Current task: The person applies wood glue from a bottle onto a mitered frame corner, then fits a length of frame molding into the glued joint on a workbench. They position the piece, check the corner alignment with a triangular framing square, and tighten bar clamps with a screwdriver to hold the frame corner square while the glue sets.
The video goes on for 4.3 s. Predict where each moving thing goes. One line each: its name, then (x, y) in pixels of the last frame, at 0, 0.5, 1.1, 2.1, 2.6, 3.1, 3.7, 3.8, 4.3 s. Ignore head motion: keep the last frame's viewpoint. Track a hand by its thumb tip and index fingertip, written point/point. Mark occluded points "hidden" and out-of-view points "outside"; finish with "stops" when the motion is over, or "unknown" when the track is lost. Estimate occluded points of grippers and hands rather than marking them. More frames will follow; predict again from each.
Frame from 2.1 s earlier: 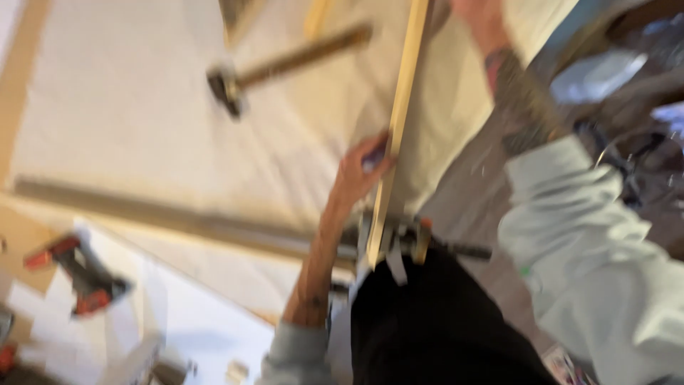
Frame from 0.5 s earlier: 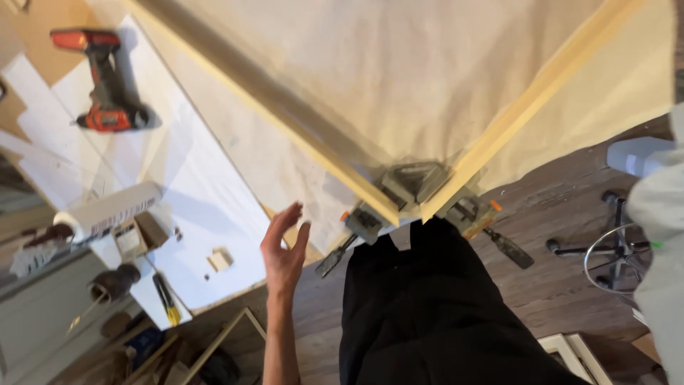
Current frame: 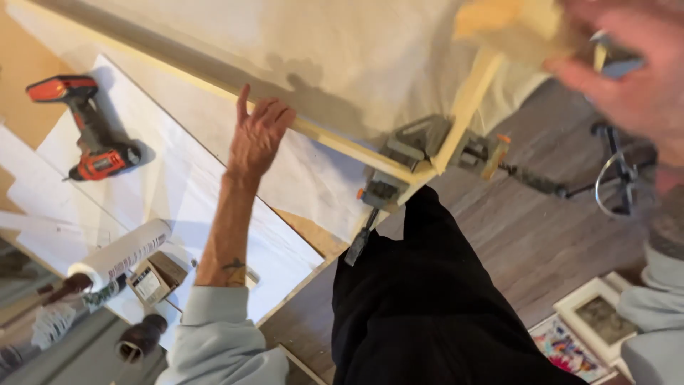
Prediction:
long mitered wood molding: (219, 91) (229, 80) (254, 85) (251, 81) (243, 81) (229, 63) (264, 90) stops
short mitered wood offcut: (513, 27) (414, 162) (383, 172) (388, 168) stops
left hand: (281, 123)/(292, 112) (290, 114)/(306, 106) (319, 143)/(349, 125) (309, 129)/(337, 119) (301, 130)/(325, 116) (319, 119)/(332, 90) (394, 129)/(415, 106) (390, 131)/(412, 109) (389, 135)/(412, 116)
right hand: (564, 61)/(571, 28) (427, 187)/(428, 160) (379, 181)/(379, 161) (502, 165)/(504, 155) unknown

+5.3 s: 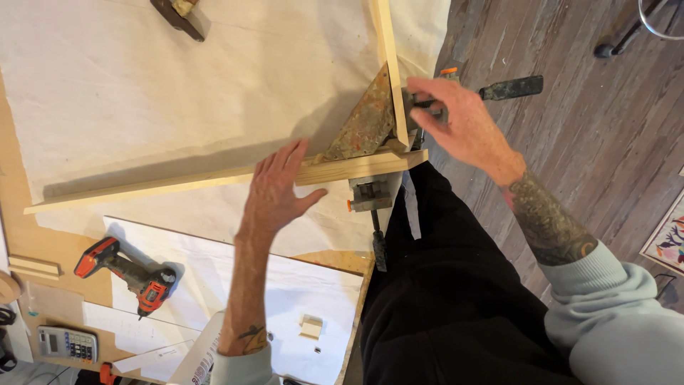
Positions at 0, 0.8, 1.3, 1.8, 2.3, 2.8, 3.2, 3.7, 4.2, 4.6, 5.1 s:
long mitered wood molding: (214, 180) (217, 179) (222, 183) (222, 177) (221, 181) (250, 167) (250, 167) (250, 167) (236, 173) (234, 170) (231, 176)
small grooved wood block: (33, 267) (33, 267) (33, 267) (33, 267) (33, 267) (33, 267) (33, 267) (45, 262) (73, 229) (88, 217) (96, 215)
metal corner clamp with two screw handles: (391, 142) (391, 142) (391, 142) (393, 141) (394, 138) (369, 125) stops
left hand: (326, 193)/(307, 141) (347, 180)/(326, 133) (376, 177)/(373, 160) (375, 171)/(369, 152) (377, 170)/(371, 151) (332, 189)/(309, 165) (60, 268)/(60, 277) (68, 256)/(56, 273) (82, 230)/(66, 242) (95, 217)/(60, 228) (85, 218)/(66, 227)
right hand: (415, 113)/(409, 83) (410, 172)/(423, 146) (390, 246)/(396, 228) (376, 258)/(386, 248) (394, 246)/(380, 252) (420, 249)/(420, 239) (463, 183)/(461, 182) (257, 211)/(238, 186) (200, 202)/(181, 184) (195, 200)/(181, 188) (195, 204)/(178, 191)

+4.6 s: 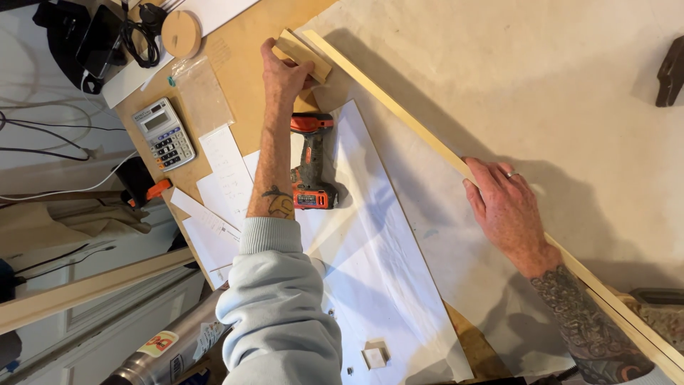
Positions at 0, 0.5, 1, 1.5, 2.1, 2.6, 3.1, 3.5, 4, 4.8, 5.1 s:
long mitered wood molding: (470, 173) (462, 175) (467, 178) (467, 178) (467, 177) (467, 178) (472, 184) (474, 185) (476, 191) stops
small grooved wood block: (302, 58) (307, 62) (305, 60) (305, 68) (315, 63) (316, 65) (313, 59) (319, 55) (315, 55) (319, 54) (320, 47)
left hand: (309, 66)/(272, 38) (301, 56)/(274, 42) (289, 43)/(271, 37) (279, 38)/(281, 37) (285, 36)/(287, 30) (293, 49)/(288, 34) (294, 53)/(287, 36) (294, 52)/(288, 35) (289, 59)/(282, 36) (297, 55)/(301, 16) (298, 59)/(293, 29)
right hand: (466, 184)/(469, 162) (461, 186)/(465, 162) (464, 187)/(468, 161) (464, 187)/(466, 161) (462, 185)/(465, 158) (462, 185)/(466, 159) (466, 188)/(470, 160) (467, 189)/(468, 162) (471, 202)/(478, 169) (486, 203)/(484, 175) (488, 204)/(487, 173)

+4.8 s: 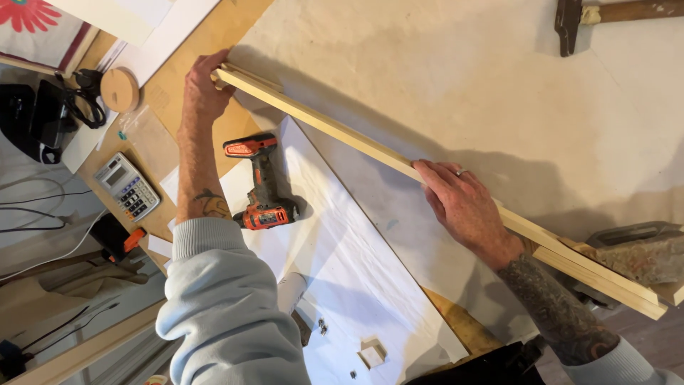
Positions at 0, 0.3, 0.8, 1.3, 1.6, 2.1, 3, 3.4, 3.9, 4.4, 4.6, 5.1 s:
long mitered wood molding: (425, 176) (422, 176) (420, 172) (418, 175) (423, 178) (444, 188) (510, 235) (475, 221) (483, 218) (490, 220) stops
small grooved wood block: (252, 81) (253, 75) (245, 96) (250, 92) (249, 87) (258, 102) stops
metal corner clamp with two screw handles: (631, 237) (631, 237) (631, 237) (631, 237) (631, 237) (631, 237) (591, 252) (588, 247) stops
left hand: (232, 87)/(225, 51) (234, 91)/(222, 64) (228, 94)/(216, 82) (217, 79)/(219, 67) (218, 82)/(217, 75) (219, 25)/(219, 6) (593, 294)/(626, 290) (589, 292)/(616, 286) (591, 291)/(619, 285) (590, 289)/(616, 284) stops
right hand: (427, 189)/(417, 162) (428, 189)/(418, 161) (425, 186)/(418, 158) (419, 185)/(412, 158) (418, 185)/(412, 158) (442, 307)/(438, 285) (501, 355)/(505, 340) (504, 346)/(485, 340) (507, 349)/(485, 343) (506, 349)/(483, 342) (512, 353)/(496, 344) (511, 352)/(493, 343)

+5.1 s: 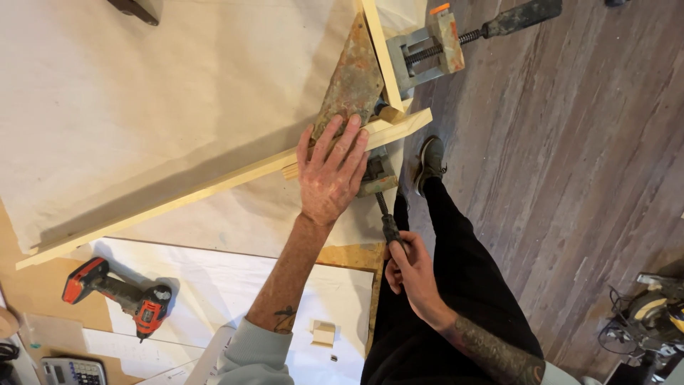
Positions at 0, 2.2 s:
long mitered wood molding: (203, 192) (192, 204)
long mitered wood molding: (375, 27) outside
metal corner clamp with two screw handles: (382, 106) (408, 84)
left hand: (362, 151)/(365, 132) (406, 164)/(396, 91)
right hand: (397, 240)/(386, 243) outside

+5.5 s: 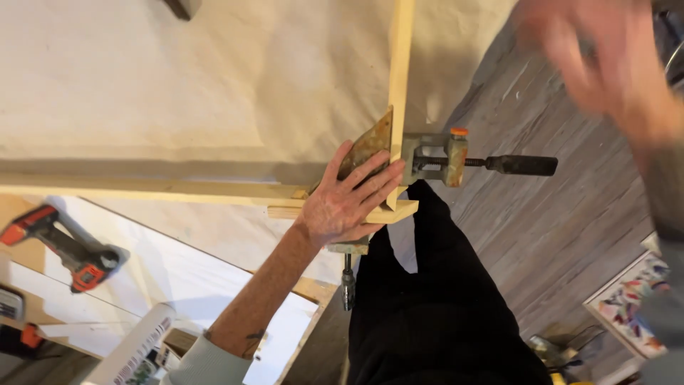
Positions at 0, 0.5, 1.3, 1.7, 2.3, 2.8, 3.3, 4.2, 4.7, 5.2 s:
metal corner clamp with two screw handles: (404, 176) (398, 175) (398, 173) (399, 173) (396, 172) (402, 170) (407, 172) (416, 168) (416, 169) (420, 163)
left hand: (376, 232)/(398, 175) (381, 224)/(392, 178) (378, 233)/(396, 179) (381, 228)/(396, 177) (382, 227)/(395, 177) (386, 228)/(399, 176) (383, 231)/(398, 177) (389, 236)/(406, 175) (387, 234)/(404, 177) (397, 234)/(403, 178)
right hand: (549, 35)/(539, 27) (513, 181)/(509, 157) (518, 169)/(523, 166) (525, 156)/(514, 167) (524, 151)/(521, 166) (523, 171)/(518, 153) (520, 178)/(519, 150) (531, 143)/(524, 167) (514, 178)/(518, 149) (516, 174)/(526, 151)

